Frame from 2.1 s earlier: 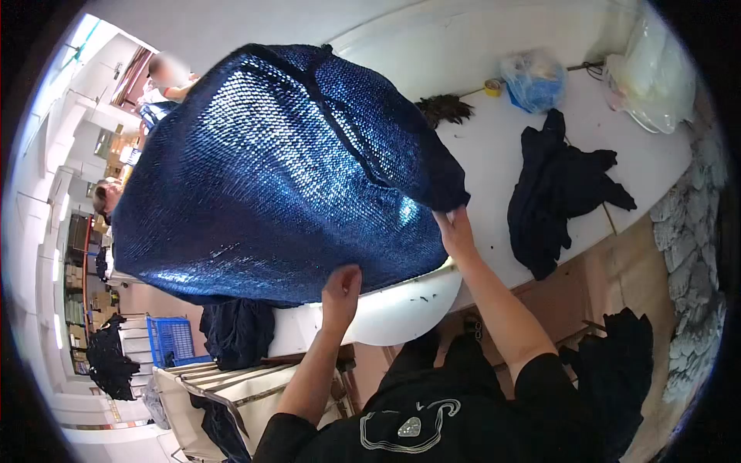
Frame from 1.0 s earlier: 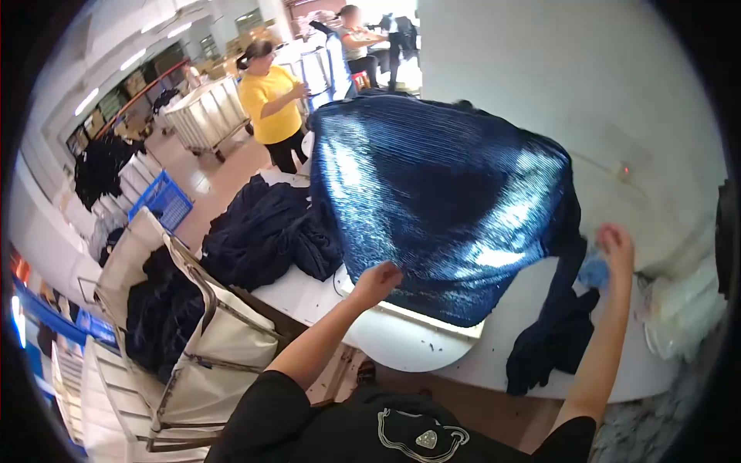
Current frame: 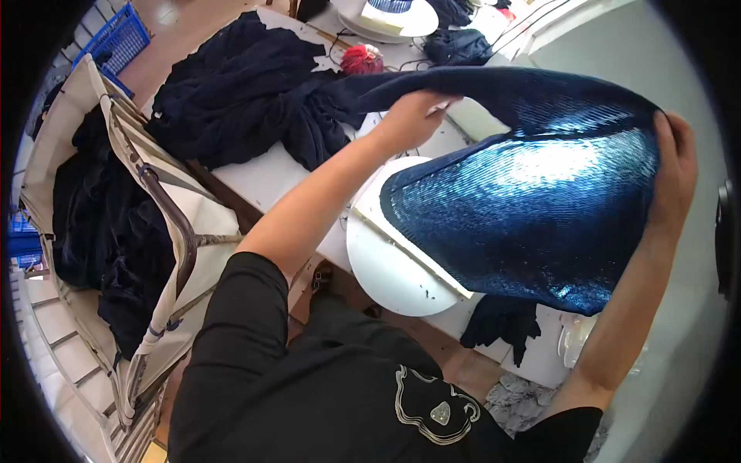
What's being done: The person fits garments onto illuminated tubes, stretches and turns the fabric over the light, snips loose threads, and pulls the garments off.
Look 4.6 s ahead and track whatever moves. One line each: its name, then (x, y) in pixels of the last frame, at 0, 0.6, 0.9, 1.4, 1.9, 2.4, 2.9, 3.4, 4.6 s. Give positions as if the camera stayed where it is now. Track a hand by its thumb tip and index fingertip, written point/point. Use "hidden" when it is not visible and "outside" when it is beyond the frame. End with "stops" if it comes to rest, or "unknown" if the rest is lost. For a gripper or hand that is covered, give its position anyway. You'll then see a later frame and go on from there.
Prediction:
navy knit sweater: (527, 203) (536, 198) (527, 210) (530, 231) (516, 214) (519, 224) (565, 277) (519, 234) (467, 222)
left hand: (443, 115)/(457, 102) (393, 201)/(404, 170) (429, 168)/(446, 150) (449, 162)/(456, 156) (410, 180)/(414, 177) (401, 197)/(396, 196) (637, 284)/(651, 275) (513, 250)/(513, 244) (485, 255)/(476, 253)
right hand: (661, 116)/(656, 108) (516, 210)/(524, 194) (454, 239)/(458, 222) (497, 209)/(504, 204) (465, 218)/(461, 219) (479, 237)/(488, 222) (563, 304)/(570, 298) (552, 293)/(557, 291) (486, 297)/(485, 291)

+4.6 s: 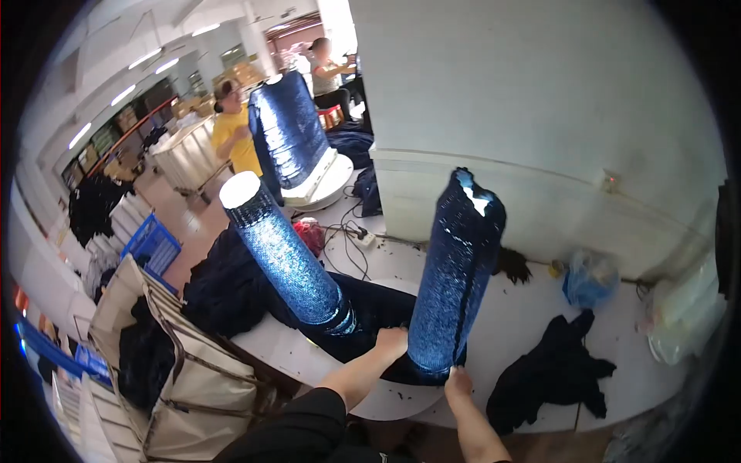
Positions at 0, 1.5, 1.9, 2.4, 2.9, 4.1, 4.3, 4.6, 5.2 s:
navy knit sweater: (376, 315) (366, 334) (359, 335) (365, 329) (374, 328) (311, 341) (325, 341) (303, 337) (276, 274)
twin light tubes on a turntable: (376, 341) (374, 344) (361, 354) (363, 349) (371, 342) (293, 356) stops
left hand: (405, 335)/(401, 338) (305, 384)/(306, 381) (300, 373)/(303, 362) (315, 354)/(319, 337) (324, 360)/(331, 345) (269, 292)/(268, 289) (266, 288)/(267, 285) (239, 249)/(239, 245) (127, 212)/(130, 212)
right hand: (454, 375)/(453, 371) (407, 381)/(409, 372) (431, 358)/(435, 341) (434, 373)/(433, 362) (432, 381)/(432, 371) (449, 313)/(465, 311) (487, 303)/(495, 296) (515, 264)/(521, 256) (685, 314)/(693, 313)

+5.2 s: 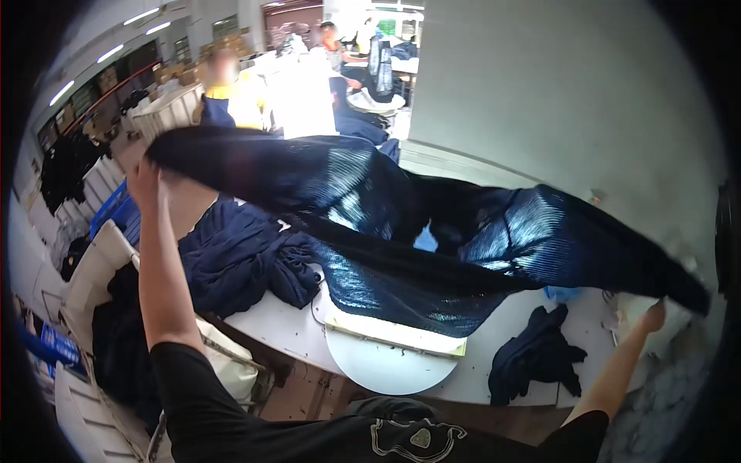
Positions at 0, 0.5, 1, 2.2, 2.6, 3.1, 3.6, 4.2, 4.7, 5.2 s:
navy knit sweater: (417, 237) (426, 238) (434, 233) (432, 243) (481, 269) (477, 263) (443, 246) (437, 236) (421, 236) (390, 240)
left hand: (148, 157)/(151, 158) (308, 305)/(309, 301) (381, 278)/(394, 266) (381, 314)/(378, 312) (379, 313)/(373, 315) (376, 321)/(374, 321) (380, 318)/(379, 318) (376, 303)/(373, 294) (280, 227)/(281, 227) (258, 206)/(258, 205)
right hand: (653, 298)/(660, 299) (526, 346)/(525, 348) (533, 284)/(533, 282) (531, 310)/(531, 306) (596, 265)/(596, 255) (599, 270)/(599, 261) (547, 287)/(550, 278) (431, 283)/(439, 259) (430, 285)/(442, 260) (433, 297)/(435, 275)

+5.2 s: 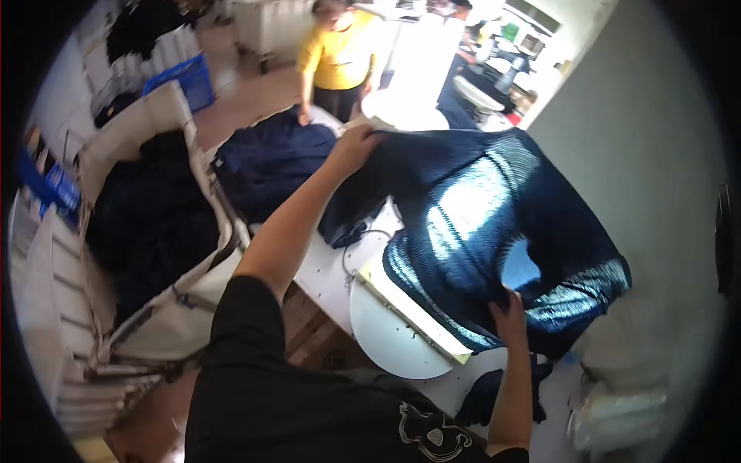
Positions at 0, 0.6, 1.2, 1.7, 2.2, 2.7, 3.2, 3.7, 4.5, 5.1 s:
navy knit sweater: (492, 237) (546, 252) (553, 218) (565, 233) hidden hidden hidden hidden hidden hidden
navy knit sweater: (486, 396) (486, 396) (486, 396) (486, 396) (486, 396) (486, 396) (486, 396) (486, 396) (545, 399) (549, 413)
left hand: (380, 137)/(377, 135) (491, 75)/(485, 67) (524, 94)/(513, 86) (614, 101)/(577, 56) unknown
right hand: (493, 305)/(503, 286) (588, 238)/(604, 202) (677, 190)/(676, 184) unknown

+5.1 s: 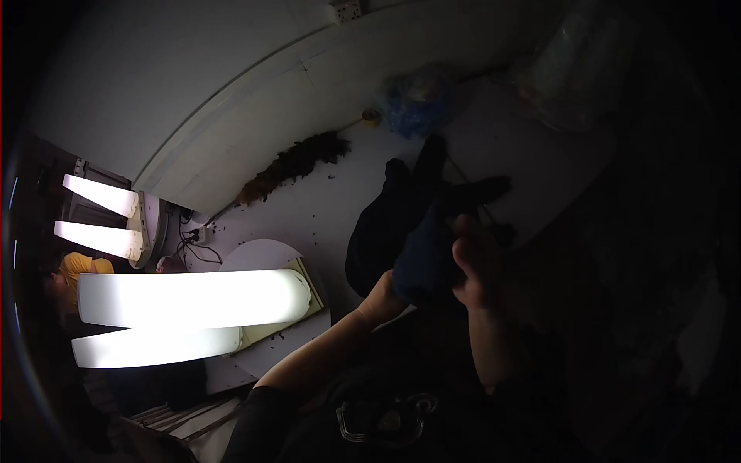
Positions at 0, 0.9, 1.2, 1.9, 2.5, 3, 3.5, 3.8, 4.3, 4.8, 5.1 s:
navy knit sweater: (426, 260) (249, 335) (213, 388) (174, 428) (183, 414) (156, 421) (150, 433) (146, 413) (133, 383) (141, 344) (158, 316)
left hand: (425, 297)/(428, 273) (237, 346)/(269, 335) (216, 377)/(238, 377) (150, 405)/(137, 394) (216, 409)/(213, 398) (127, 394)/(130, 394) (166, 429)/(164, 420) (116, 418)/(105, 407) (77, 380)/(78, 371) (75, 333)/(83, 329) (126, 320)/(132, 320)
right hand: (462, 243)/(451, 237) (248, 329)/(247, 301) (180, 385)/(178, 376) (139, 420)/(133, 412) (141, 397)/(137, 395) (210, 418)/(200, 404) (85, 390)/(95, 378) (187, 360)/(174, 325) (102, 328)/(99, 302) (91, 241)/(105, 235) (180, 217)/(186, 212)

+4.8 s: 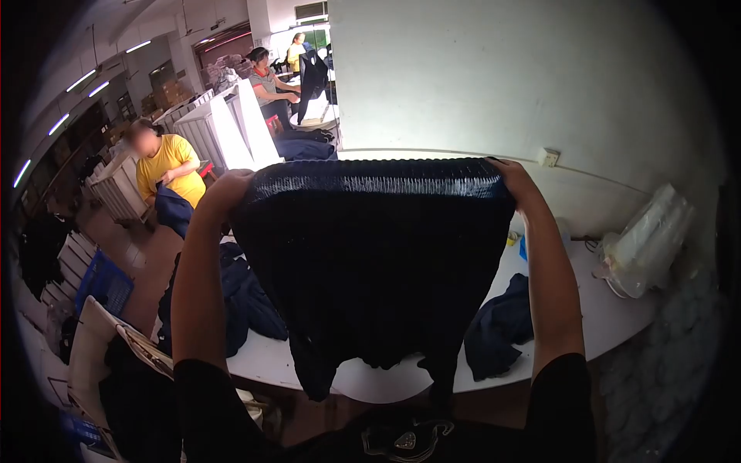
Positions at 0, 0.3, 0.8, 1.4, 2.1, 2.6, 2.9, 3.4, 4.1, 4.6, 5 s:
navy knit sweater: (376, 260) (380, 257) (375, 284) (380, 258) (392, 260) (388, 249) (393, 254) (372, 245) (368, 240) (347, 238) (334, 243)
twin light tubes on a turntable: (382, 376) (382, 376) (382, 376) (382, 376) (382, 376) (382, 376) (382, 376) (382, 376) (414, 340) (407, 356) (397, 370)
left hand: (261, 172)/(264, 183) (288, 233)/(287, 240) (296, 307)/(293, 313) (329, 374)/(328, 372) (298, 290)/(295, 272) (367, 328)/(363, 318) (291, 301)/(275, 285) (241, 201)/(249, 203) (346, 324)/(353, 316) (344, 357)/(342, 356) (336, 369)/(329, 373)
right hand: (486, 159)/(480, 167) (473, 209)/(470, 210) (468, 315)/(464, 316) (464, 347)/(460, 343) (557, 200)/(542, 186) (560, 204)/(539, 181) (585, 196)/(563, 172) (517, 158)/(509, 148) (438, 330)/(425, 323) (451, 327)/(449, 325) (437, 351)/(442, 348)

